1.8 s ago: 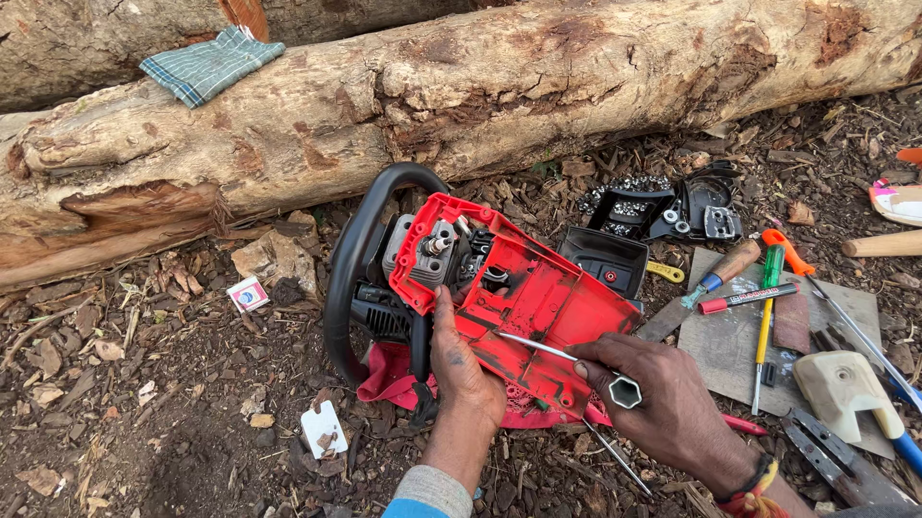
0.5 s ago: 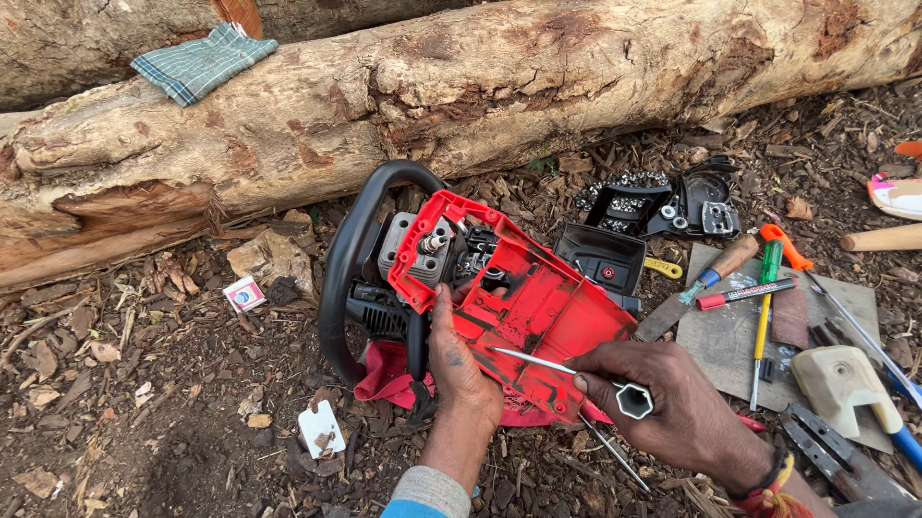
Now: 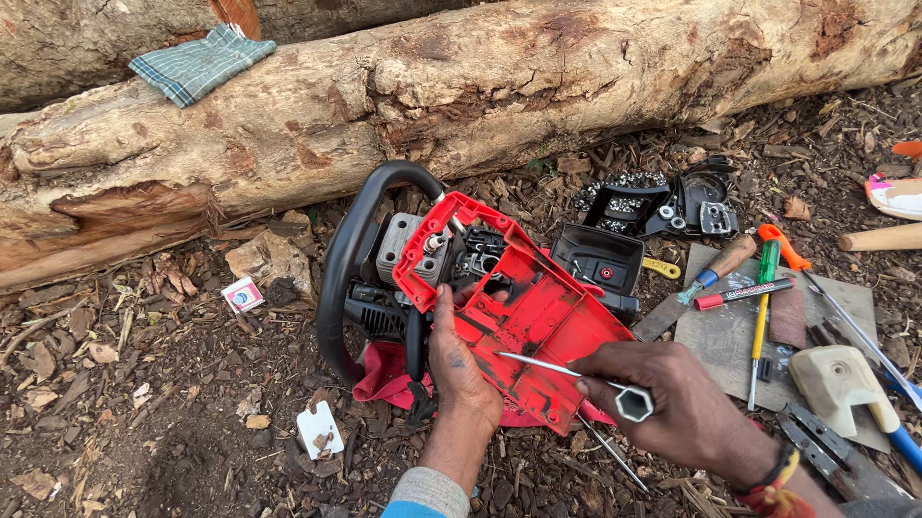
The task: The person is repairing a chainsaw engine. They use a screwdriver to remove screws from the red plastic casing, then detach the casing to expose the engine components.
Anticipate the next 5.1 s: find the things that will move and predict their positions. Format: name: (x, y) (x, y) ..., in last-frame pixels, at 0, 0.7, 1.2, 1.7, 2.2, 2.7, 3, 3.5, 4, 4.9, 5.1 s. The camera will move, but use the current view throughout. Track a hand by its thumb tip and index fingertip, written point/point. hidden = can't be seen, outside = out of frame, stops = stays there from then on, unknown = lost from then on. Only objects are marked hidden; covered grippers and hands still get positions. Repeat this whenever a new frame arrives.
red plastic chainsaw casing: (519, 307) (517, 307) (513, 309) (514, 309) (513, 310) (513, 309) (514, 309) (513, 309) (514, 309) (519, 287) (512, 284)
steel socket wrench screwdriver: (589, 378) (589, 375) (572, 377) (584, 374) (588, 374) (574, 376) (588, 375) (574, 374) (575, 374) (595, 354) (605, 348)
left hand: (436, 291)/(476, 288) (435, 290)/(477, 289) (433, 296)/(473, 296) (433, 291)/(475, 289) (434, 291)/(476, 291) (432, 293)/(473, 293) (433, 292)/(476, 291) (433, 294)/(473, 294) (432, 295)/(472, 294) (423, 287)/(471, 270) (444, 268)/(481, 261)
right hand: (582, 389)/(572, 370) (582, 389)/(572, 365) (578, 395)/(561, 365) (580, 391)/(563, 361) (585, 391)/(566, 361) (578, 396)/(557, 360) (586, 391)/(565, 362) (579, 395)/(554, 359) (575, 396)/(555, 364) (592, 369)/(584, 346) (596, 357)/(595, 340)

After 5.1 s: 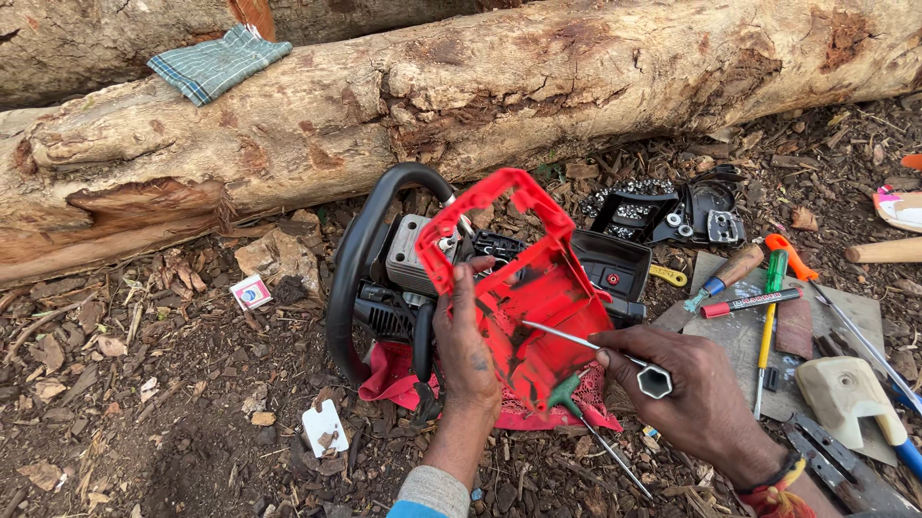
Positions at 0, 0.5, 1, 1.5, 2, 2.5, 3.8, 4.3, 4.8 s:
red plastic chainsaw casing: (519, 288) (549, 298) (539, 295) (518, 287) (531, 278) (520, 276) (497, 272) (510, 279) (491, 273)
steel socket wrench screwdriver: (611, 354) (601, 366) (603, 375) (608, 352) (620, 345) (604, 357) (591, 373) (596, 365) (587, 375)
left hand: (452, 270)/(489, 264) (499, 282)/(522, 277) (481, 278)/(512, 276) (420, 290)/(466, 275) (477, 288)/(480, 285) (458, 296)/(481, 289) (438, 299)/(460, 282) (453, 304)/(473, 289) (436, 301)/(458, 285)
right hand: (602, 362)/(601, 345) (589, 368)/(589, 366) (593, 376)/(591, 372) (602, 349)/(587, 340) (616, 339)/(601, 338) (603, 348)/(591, 350) (591, 365)/(571, 358) (597, 356)/(589, 359) (585, 366)/(565, 360)

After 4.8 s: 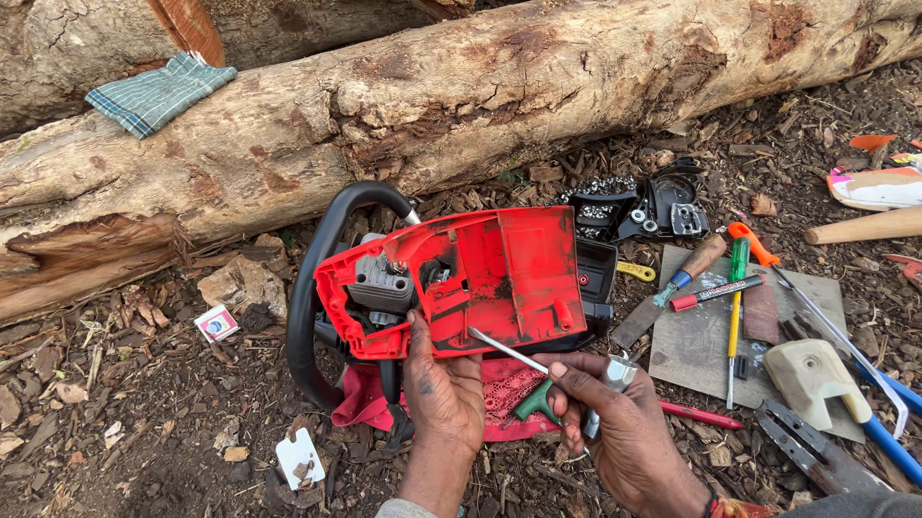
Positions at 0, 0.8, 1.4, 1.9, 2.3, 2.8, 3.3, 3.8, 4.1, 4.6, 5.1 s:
red plastic chainsaw casing: (461, 283) (458, 276) (461, 276) (463, 275) (463, 276) (463, 276) (463, 274) (462, 275) (464, 280) (488, 286) (475, 282)
steel socket wrench screwdriver: (563, 378) (568, 371) (568, 373) (571, 370) (565, 373) (567, 373) (567, 375) (574, 369) (568, 378) (583, 359) (573, 364)
left hand: (408, 317)/(430, 298) (404, 317)/(425, 297) (405, 317)/(422, 297) (407, 316)/(424, 296) (406, 316)/(422, 299) (405, 317)/(426, 296) (407, 312)/(424, 297) (405, 314)/(425, 297) (409, 313)/(428, 298) (431, 310)/(451, 294) (418, 313)/(438, 297)
right hand: (560, 370)/(542, 365) (568, 366)/(546, 357) (568, 366)/(547, 355) (574, 361)/(551, 354) (570, 363)/(547, 359) (570, 364)/(551, 357) (569, 365)/(548, 363) (581, 361)/(561, 357) (571, 368)/(549, 367) (588, 350)/(569, 342) (577, 354)/(563, 351)

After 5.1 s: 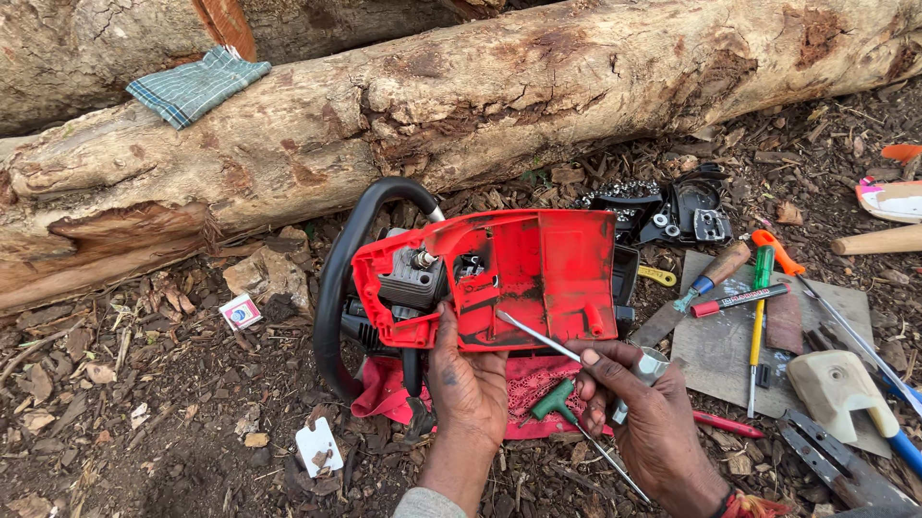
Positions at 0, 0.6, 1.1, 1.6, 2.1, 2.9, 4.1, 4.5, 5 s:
red plastic chainsaw casing: (494, 281) (506, 286) (493, 289) (494, 286) (495, 284) (518, 296) (537, 305) stops
steel socket wrench screwdriver: (591, 366) (594, 370) (586, 374) (599, 363) (585, 376) (624, 348) (584, 376) (591, 366) (589, 370)
left hand: (437, 309)/(456, 294) (445, 304)/(462, 288) (438, 308)/(452, 290) (432, 311)/(451, 296) (433, 311)/(452, 299) (462, 288)/(490, 282) (486, 292)/(501, 287) stops
right hand: (594, 355)/(580, 353) (593, 360)/(577, 353) (588, 364)/(569, 360) (606, 354)/(586, 348) (592, 362)/(571, 359) (626, 339)/(602, 332) (572, 378)/(572, 379) (580, 366)/(574, 371) (584, 364)/(569, 368)

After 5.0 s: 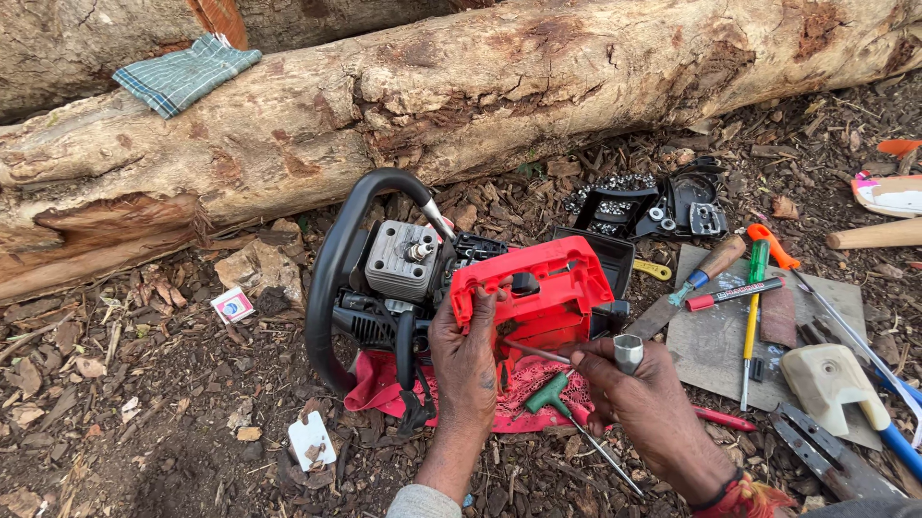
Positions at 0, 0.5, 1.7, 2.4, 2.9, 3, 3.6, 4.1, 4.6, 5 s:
red plastic chainsaw casing: (532, 301) (534, 317) (594, 327) (553, 334) (597, 364) (613, 389) (597, 434) (606, 427) (503, 300) (492, 272)
steel socket wrench screwdriver: (583, 364) (576, 372) (696, 326) (665, 338) (691, 328) (699, 333) (679, 336) (712, 309) (739, 272) (646, 322)
left hand: (484, 291)/(499, 285) (489, 303)/(499, 295) (554, 306)/(541, 316) (522, 301)/(512, 315) (566, 334)/(547, 323) (584, 357)/(555, 344) (583, 428)/(592, 396) (563, 419)/(606, 371) (478, 337)/(477, 291) (478, 292)/(473, 260)
right hand: (579, 357)/(564, 362) (572, 369)/(560, 376) (655, 333)/(645, 351) (665, 324)/(648, 318) (677, 320)/(666, 317) (689, 309)/(679, 308) (679, 319)/(675, 317) (720, 290)/(706, 285) (756, 267)/(733, 255) (637, 331)/(623, 313)

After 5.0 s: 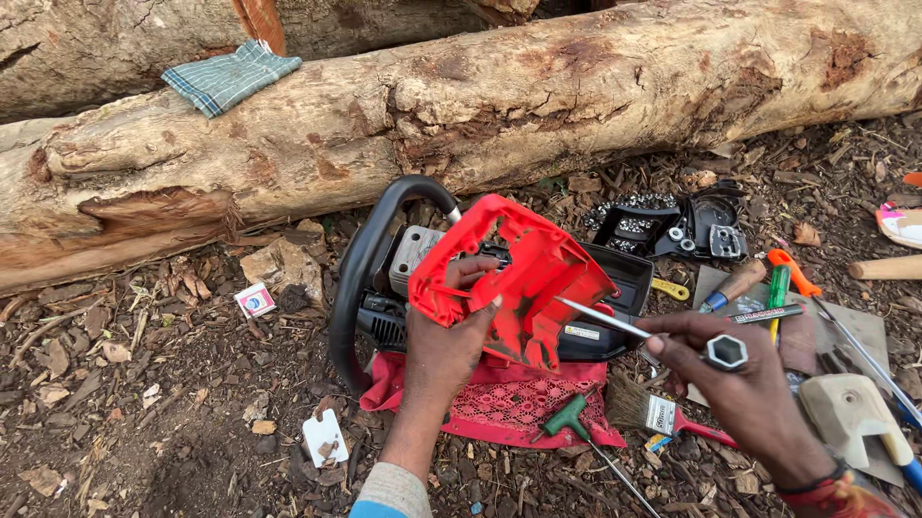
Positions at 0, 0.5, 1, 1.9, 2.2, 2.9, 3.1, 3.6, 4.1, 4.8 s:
red plastic chainsaw casing: (510, 282) (535, 293) (542, 301) (557, 302) (552, 301) (545, 298) (542, 299) (548, 308) (566, 308) (571, 323)
steel socket wrench screwdriver: (663, 341) (607, 367) (604, 373) (608, 379) (610, 377) (610, 377) (606, 379) (603, 389) (624, 376) (632, 372)
left hand: (495, 301)/(492, 269) (500, 307)/(500, 293) (505, 305)/(513, 277) (522, 306)/(528, 281) (515, 306)/(522, 278) (512, 303)/(516, 277) (509, 307)/(512, 280) (512, 313)/(523, 285) (518, 319)/(536, 280) (513, 349)/(539, 297)
right hand: (653, 349)/(640, 330) (597, 363)/(583, 358) (593, 368)/(576, 362) (591, 370)/(573, 354) (595, 371)/(574, 359) (597, 371)/(580, 366) (596, 374)/(579, 366) (594, 381)/(573, 372) (580, 392)/(566, 334) (617, 363)/(595, 359)

